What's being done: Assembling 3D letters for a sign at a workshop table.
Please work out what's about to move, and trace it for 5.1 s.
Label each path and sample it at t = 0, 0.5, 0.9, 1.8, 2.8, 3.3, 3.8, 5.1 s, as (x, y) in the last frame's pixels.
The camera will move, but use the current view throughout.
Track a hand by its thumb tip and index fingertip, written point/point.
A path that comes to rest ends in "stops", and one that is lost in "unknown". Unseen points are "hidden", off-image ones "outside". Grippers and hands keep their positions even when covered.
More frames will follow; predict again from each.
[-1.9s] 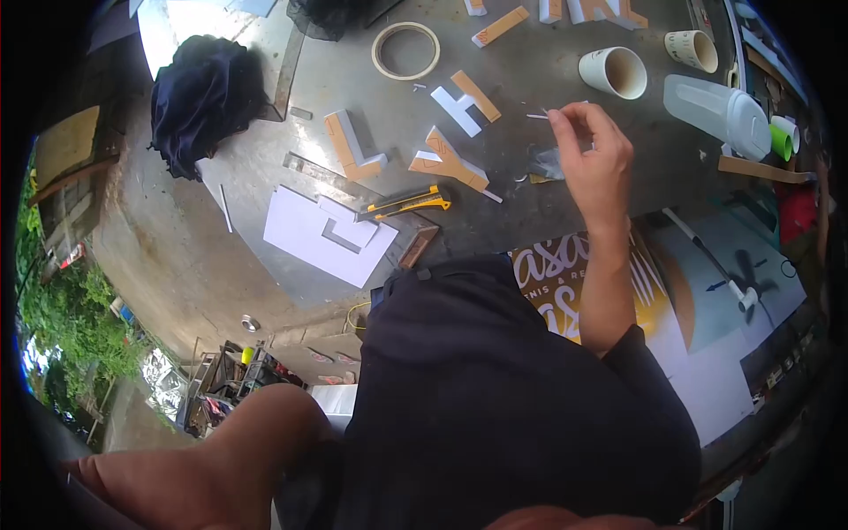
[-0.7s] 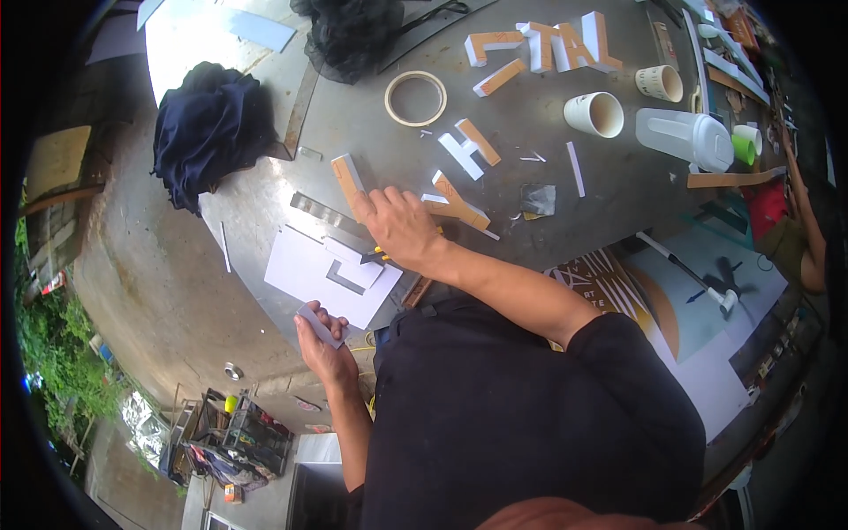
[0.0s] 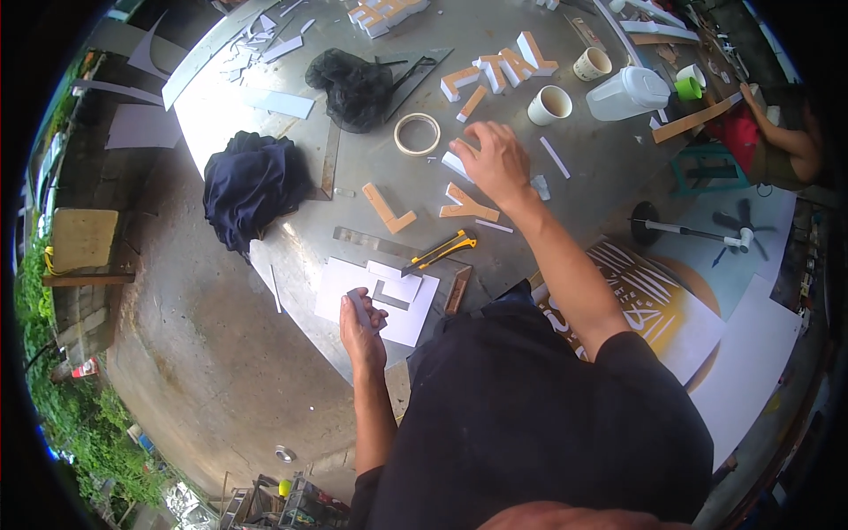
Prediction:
flat white L-shaped cutout: (360, 310) (386, 329) (384, 304) (383, 285) (384, 246) (389, 311) (401, 331) (363, 326)
left hand: (343, 297)/(364, 291) (362, 318)/(381, 309) (358, 294)/(380, 286) (361, 271)/(381, 269) (361, 228)/(384, 230) (394, 295)/(397, 299) (412, 318)/(399, 321) (371, 317)/(360, 317)
right hand: (453, 147)/(469, 136) (468, 69)/(479, 77) (458, 87)/(469, 85) (461, 121)/(474, 105) (503, 138)/(506, 130) (487, 231)/(488, 205) (476, 281)/(463, 269) (509, 241)/(512, 228)

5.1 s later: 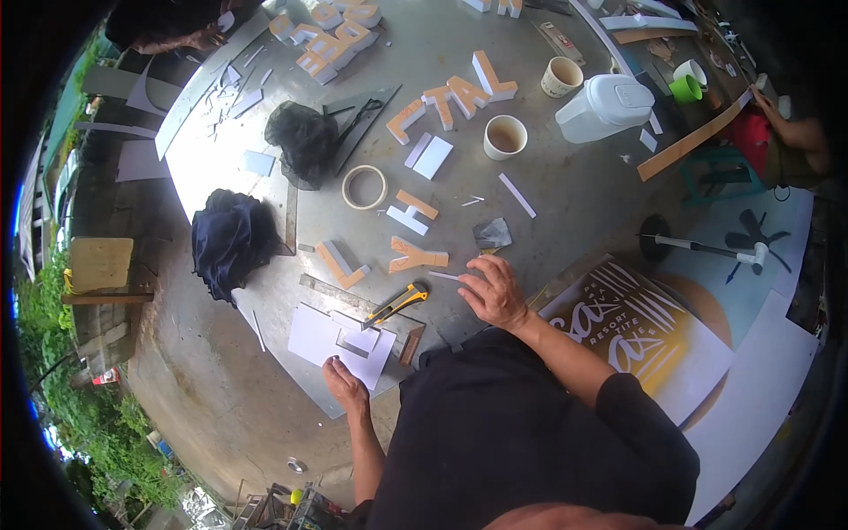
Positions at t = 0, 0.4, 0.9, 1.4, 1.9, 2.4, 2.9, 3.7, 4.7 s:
flat white L-shaped cutout: (335, 366) (321, 344) (329, 345) (330, 344) (330, 343) (331, 340) (329, 342) (330, 344) (320, 347)
left hand: (342, 358)/(335, 357) (327, 334)/(314, 338) (336, 333)/(324, 338) (338, 334)/(326, 339) (339, 333)/(325, 338) (339, 331)/(325, 337) (339, 332)/(325, 338) (338, 333)/(324, 338) (327, 335)/(316, 339)
right hand: (466, 291)/(467, 277) (516, 213)/(521, 203) (536, 203)/(544, 192) (535, 204)/(545, 193) (534, 204)/(545, 192) stops

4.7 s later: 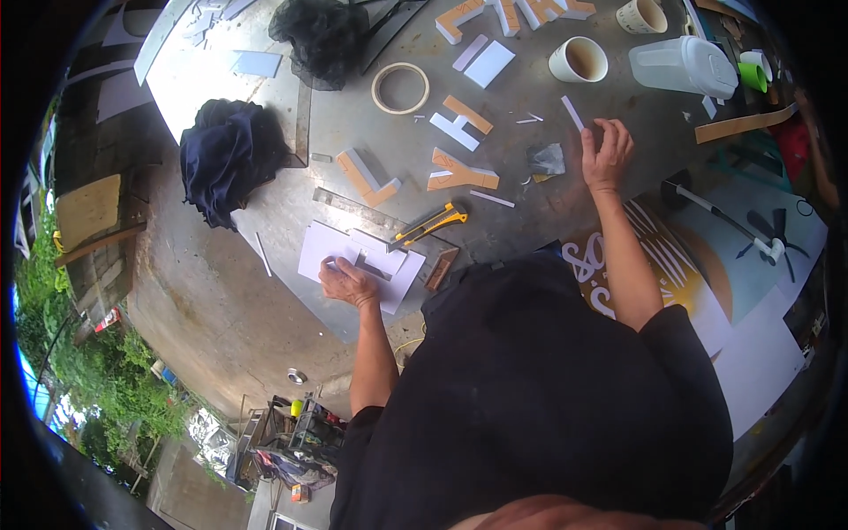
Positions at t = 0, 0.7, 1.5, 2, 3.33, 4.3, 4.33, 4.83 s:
flat white L-shaped cutout: (333, 266) (379, 233) (385, 253) (394, 240) (349, 268) (360, 283) (361, 286) (367, 289)
left hand: (341, 254)/(327, 258) (339, 218)/(358, 200) (351, 226)/(373, 231) (361, 212)/(384, 221) (318, 247)/(342, 255) (329, 262)/(352, 268) (329, 264)/(353, 270) (338, 267)/(360, 276)
right hand: (584, 129)/(598, 120) (584, 127)/(599, 117) (583, 129)/(600, 119) (581, 131)/(598, 121) (580, 133)/(597, 124) (588, 132)/(600, 123) (592, 133)/(602, 125) (569, 470)/(561, 490)

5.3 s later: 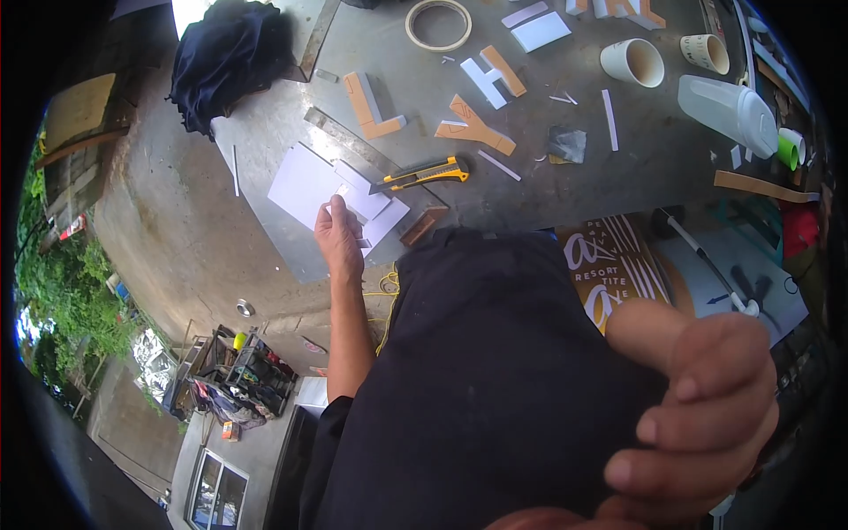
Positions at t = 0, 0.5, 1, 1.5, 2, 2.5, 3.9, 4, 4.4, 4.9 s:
flat white L-shaped cutout: (339, 217) (343, 259) (351, 253) (347, 242) (346, 235) (349, 242) (346, 227) (347, 228) (344, 236) (347, 228)
left hand: (330, 196)/(343, 210) (318, 230)/(334, 236) (327, 226)/(343, 225) (338, 222)/(346, 222) (338, 220)/(347, 221) (340, 218)/(348, 218) (319, 205)/(339, 205) (319, 206)/(341, 208) (318, 214)/(336, 220) (327, 207)/(342, 214)
right hand: (618, 494)/(617, 520) (502, 207)/(502, 198) (414, 176)/(409, 158) (508, 0)/outside outside outside (501, 88)/(512, 87) (497, 82)/(509, 80) (549, 72)/(547, 73) (548, 81)/(545, 86)

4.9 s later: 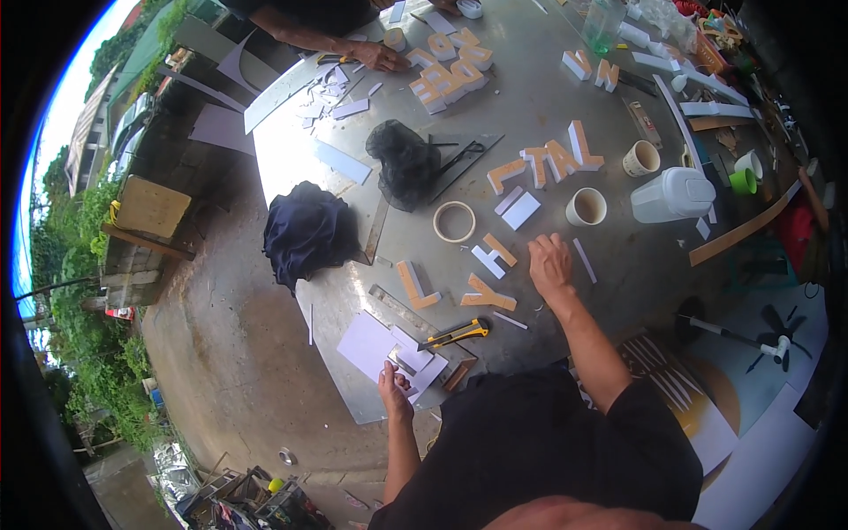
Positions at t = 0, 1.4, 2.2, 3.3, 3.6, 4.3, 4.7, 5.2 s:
flat white L-shaped cutout: (400, 379) (398, 380) (393, 375) (404, 424) (417, 407) (437, 404) stops
left hand: (385, 362)/(396, 369) (384, 361)/(394, 368) (381, 351)/(398, 364) (393, 398)/(403, 397) (430, 402)/(405, 388) (447, 398)/(417, 382) (448, 400)/(417, 382) (449, 397)/(420, 374)
right hand: (535, 248)/(534, 252) (586, 291)/(594, 281) (609, 302)/(607, 290) (501, 380)/(504, 376) (472, 388)/(470, 374) (439, 360)/(432, 341) (440, 379)/(434, 363) (465, 389)/(458, 369)

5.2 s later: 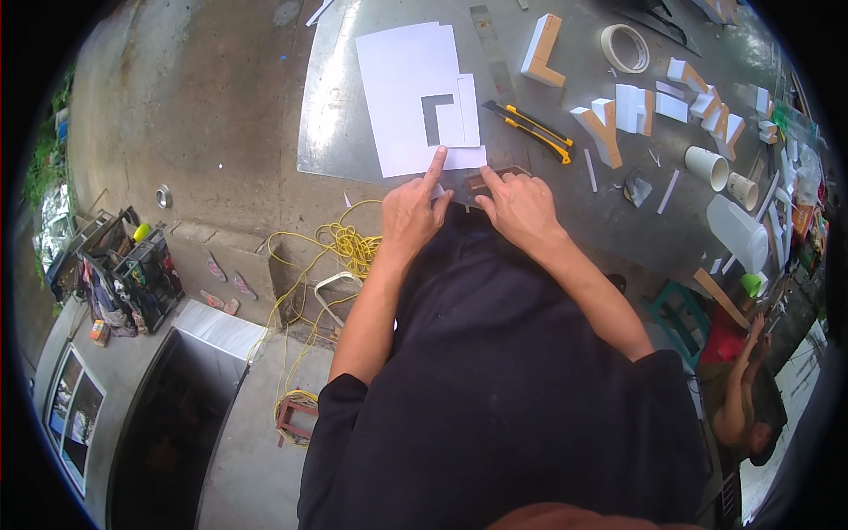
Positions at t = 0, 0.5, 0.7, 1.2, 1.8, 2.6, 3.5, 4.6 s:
flat white L-shaped cutout: (437, 192) (436, 188) (434, 190) (434, 188) (411, 184) (459, 148) (473, 156) (469, 148)
left hand: (450, 195)/(443, 145) (451, 191)/(437, 141) (451, 191)/(437, 141) (453, 190)/(441, 142) (434, 179)/(416, 152) (485, 167)/(464, 130) (497, 176)/(472, 135) (499, 163)/(470, 126)
right hand: (484, 200)/(490, 171) (484, 194)/(485, 161) (469, 184)/(463, 144) (469, 178)/(462, 132) (538, 204)/(545, 175) (554, 203)/(567, 185) (580, 147)/(584, 146) (606, 163)/(628, 153)

